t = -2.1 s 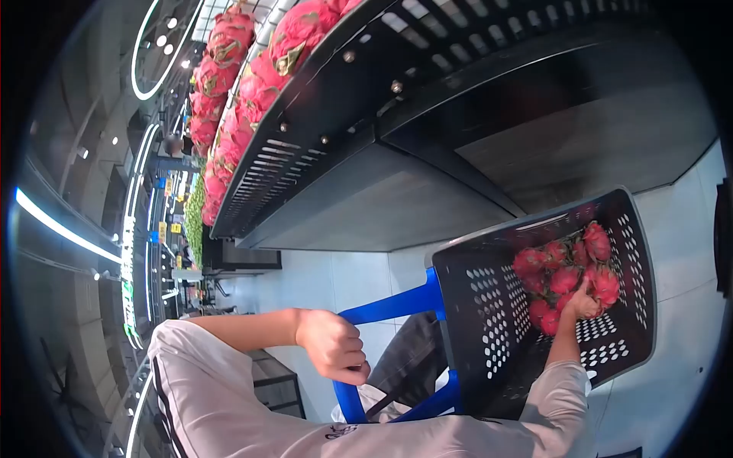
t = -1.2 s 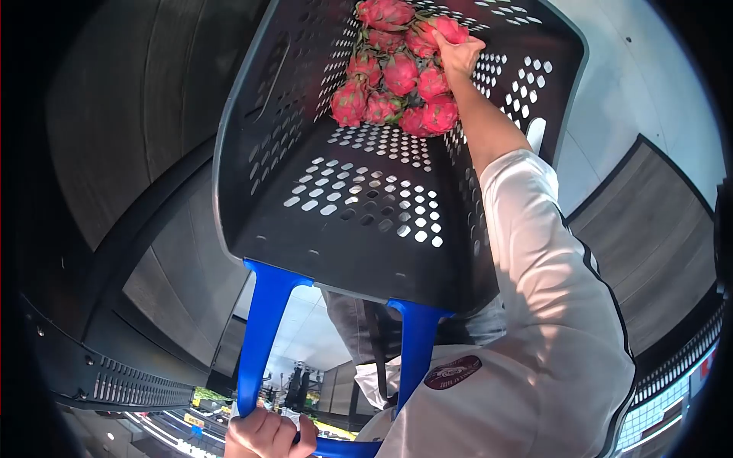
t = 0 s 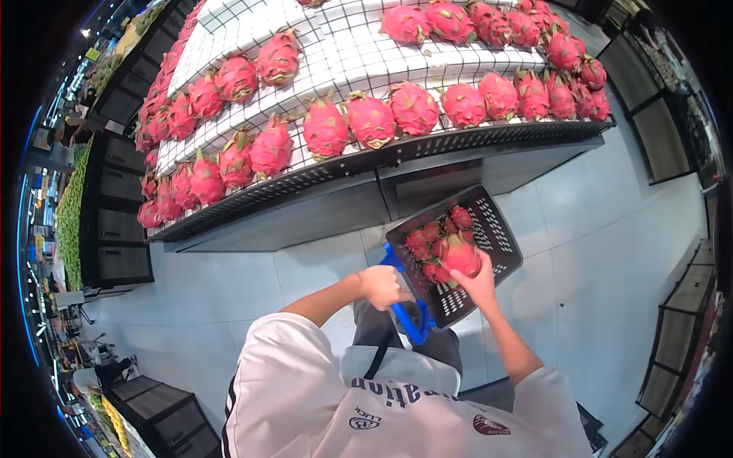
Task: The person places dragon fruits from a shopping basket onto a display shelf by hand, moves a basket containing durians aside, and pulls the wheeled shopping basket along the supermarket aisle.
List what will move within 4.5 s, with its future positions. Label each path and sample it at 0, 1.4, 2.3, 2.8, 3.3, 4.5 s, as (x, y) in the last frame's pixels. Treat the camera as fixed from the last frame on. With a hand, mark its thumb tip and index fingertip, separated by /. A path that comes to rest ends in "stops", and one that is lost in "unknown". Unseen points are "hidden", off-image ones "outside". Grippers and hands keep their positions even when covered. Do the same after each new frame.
black wheeled shopping basket with blue handle: (454, 256) (464, 241) (446, 258) (441, 258) (471, 234) (445, 258)
red dragon fruit: (458, 255) (320, 45) stops
red dragon fruit: (417, 240) (417, 240) (419, 239) (415, 241) (437, 272) (363, 9)
left hand: (390, 303)/(397, 296) (394, 300)/(399, 293) (402, 290)/(402, 289) (403, 293)/(403, 288) (401, 288)/(408, 286) (394, 299)/(403, 288)
right hand: (452, 272)/(476, 249) (473, 254)/(466, 252) (419, 241)/(428, 245) (413, 234)/(428, 246) (436, 261)/(445, 267) (344, 20)/outside

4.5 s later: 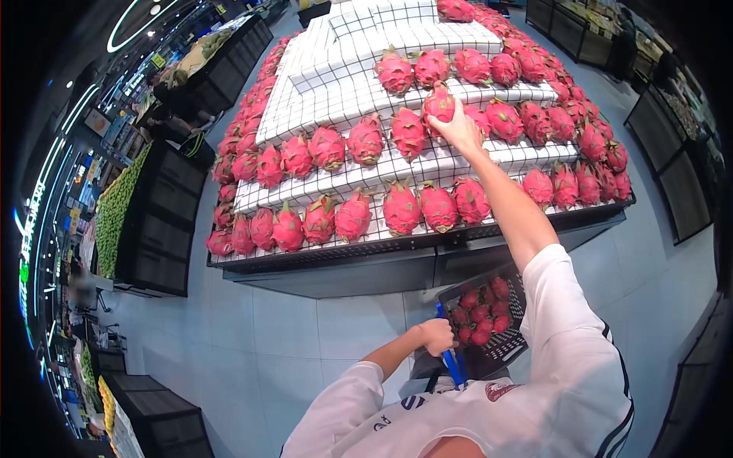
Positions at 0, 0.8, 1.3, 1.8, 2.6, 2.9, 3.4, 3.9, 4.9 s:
black wheeled shopping basket with blue handle: (483, 323) (488, 319) (509, 314) (557, 327) (618, 298) (631, 283) (658, 251) (659, 208) (645, 141)
red dragon fruit: (440, 108) (437, 128) (439, 129) (439, 129) (439, 129) (439, 129) hidden hidden hidden
left hand: (438, 353)/(446, 345) (447, 350)/(451, 343) (454, 347)/(457, 341) (507, 366)/(506, 356) (600, 348)/(598, 344) (625, 336)/(624, 333) (658, 292)/(654, 290) (660, 235)/(656, 232) (656, 164)/(653, 163)
right hand: (428, 120)/(456, 99) (433, 140)/(455, 113) (483, 356)/(491, 341) (508, 369)/(517, 361) (601, 355)/(601, 356) (623, 343)/(625, 343) (659, 294)/(658, 295) (663, 237)/(661, 238) (658, 163)/(657, 164)

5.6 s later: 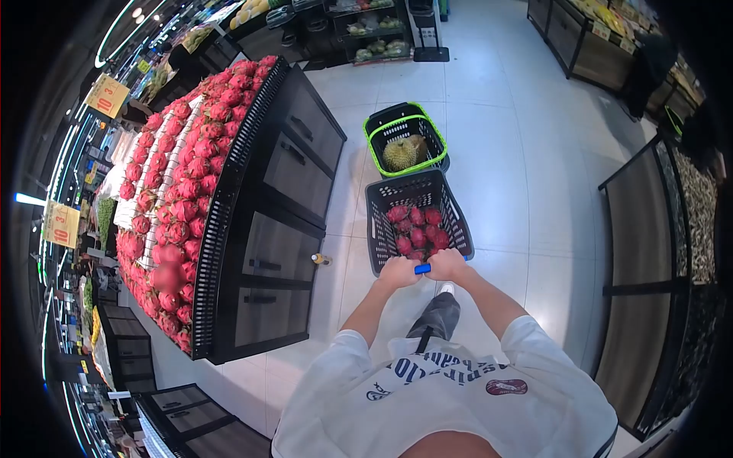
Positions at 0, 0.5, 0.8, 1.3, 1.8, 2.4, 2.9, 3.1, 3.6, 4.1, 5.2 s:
black wheeled shopping basket with blue handle: (417, 223) (418, 172) (430, 148) (423, 133) (407, 128) (416, 163) (418, 169) (414, 164) (412, 139) (407, 120) (409, 109)
green-handled basket of durians: (404, 143) (380, 121) (369, 115) (371, 113) (368, 114) (368, 114) (370, 115) (377, 115) (379, 105) (379, 105) (381, 99)
left hand: (417, 273)/(413, 270) (424, 220)/(421, 218) (443, 195)/(436, 194) (437, 182)/(430, 183) (435, 175)/(430, 175) (444, 204)/(441, 207) (437, 184)/(436, 188) (432, 183)/(431, 187) (421, 182)/(422, 183) (419, 164)/(417, 167) (440, 134)/(437, 136)
right hand: (430, 273)/(436, 270) (436, 218)/(441, 216) (451, 190)/(455, 190) (446, 177)/(449, 179) (433, 119)/(438, 127) (412, 115)/(414, 115) (403, 117)/(408, 115) (411, 128)/(418, 127) (439, 117)/(438, 118) (439, 155)/(432, 158) (447, 141)/(443, 139)

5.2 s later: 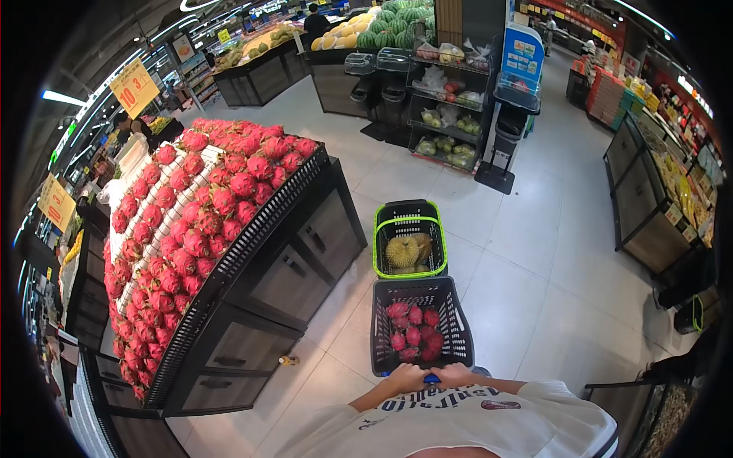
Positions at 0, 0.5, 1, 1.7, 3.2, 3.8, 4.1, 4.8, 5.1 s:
black wheeled shopping basket with blue handle: (418, 326) (423, 310) (425, 272) (414, 234) (422, 150) (405, 134) (399, 129) (382, 117) (367, 114)
green-handled basket of durians: (409, 242) (410, 231) (407, 208) (398, 186) (386, 134) (370, 121) (363, 118) (349, 107) (336, 105)
left hand: (429, 384)/(428, 377) (428, 368)/(430, 362) (429, 331)/(427, 325) (427, 285)/(426, 280) (444, 173)/(441, 171) (432, 147)/(430, 147) (426, 140)/(423, 141) (407, 127)/(404, 127) (390, 123)/(387, 123)
right hand: (435, 387)/(434, 376) (438, 368)/(439, 360) (437, 329)/(435, 321) (435, 284)/(435, 276) (450, 170)/(446, 169) (436, 146)/(434, 145) (430, 139)/(426, 139) (410, 125)/(406, 124) (393, 120)/(390, 120)

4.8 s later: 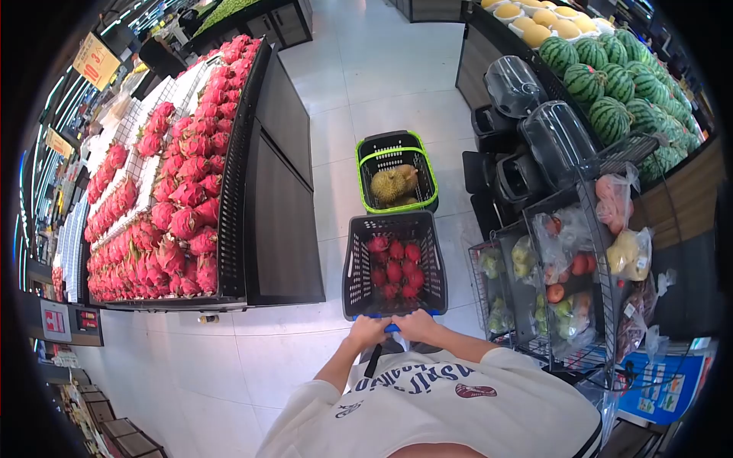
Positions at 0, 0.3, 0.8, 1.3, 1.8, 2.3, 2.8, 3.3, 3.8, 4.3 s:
black wheeled shopping basket with blue handle: (394, 266) (387, 231) (368, 175) (359, 157) (362, 149) (365, 161) (374, 179) (370, 171) (351, 121) (336, 102)
green-handled basket of durians: (395, 174) (385, 147) (351, 108) (347, 95) (345, 88) (360, 112) (363, 120) (376, 109) (381, 86) (381, 86)
left hand: (389, 332)/(390, 323) (385, 294)/(385, 286) (378, 228)/(379, 222) (359, 210)/(359, 208) (387, 205)/(386, 204) (386, 202)/(384, 200) (376, 200)/(379, 198) (361, 185)/(363, 188) (316, 150)/(319, 152) (310, 135)/(315, 137)
right hand: (399, 332)/(399, 323) (394, 293)/(395, 285) (390, 230)/(388, 223) (364, 211)/(364, 209) (370, 137)/(368, 141) (395, 108)/(405, 106) (395, 114)/(401, 115) (404, 123)/(412, 128) (375, 119)/(381, 117) (324, 140)/(335, 141)

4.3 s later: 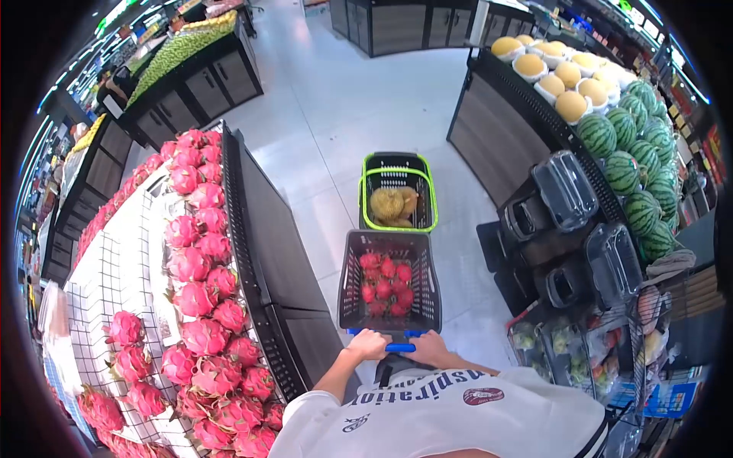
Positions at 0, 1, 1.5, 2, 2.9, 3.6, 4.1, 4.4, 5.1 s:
black wheeled shopping basket with blue handle: (389, 282) (400, 225) (418, 205) (432, 182) (438, 120) (416, 84) (407, 61) (400, 51) (380, 31)
green-handled basket of durians: (397, 195) (409, 161) (417, 144) (418, 134) (415, 96) (398, 73) (389, 57) (383, 49) (368, 35)
left hand: (384, 351)/(384, 345) (396, 281)/(396, 278) (406, 262)/(407, 260) (435, 229)/(436, 227) (446, 151)/(445, 150) (433, 102)/(432, 102) (417, 73)/(415, 74) (407, 62)/(405, 62) (386, 39)/(385, 39)
right hand: (403, 355)/(413, 349) (405, 281)/(413, 280) (418, 264)/(423, 266) (443, 233)/(448, 232) (454, 152)/(456, 152) (438, 105)/(442, 104) (422, 76)/(424, 76) (412, 62)/(414, 63) (390, 39)/(392, 40)

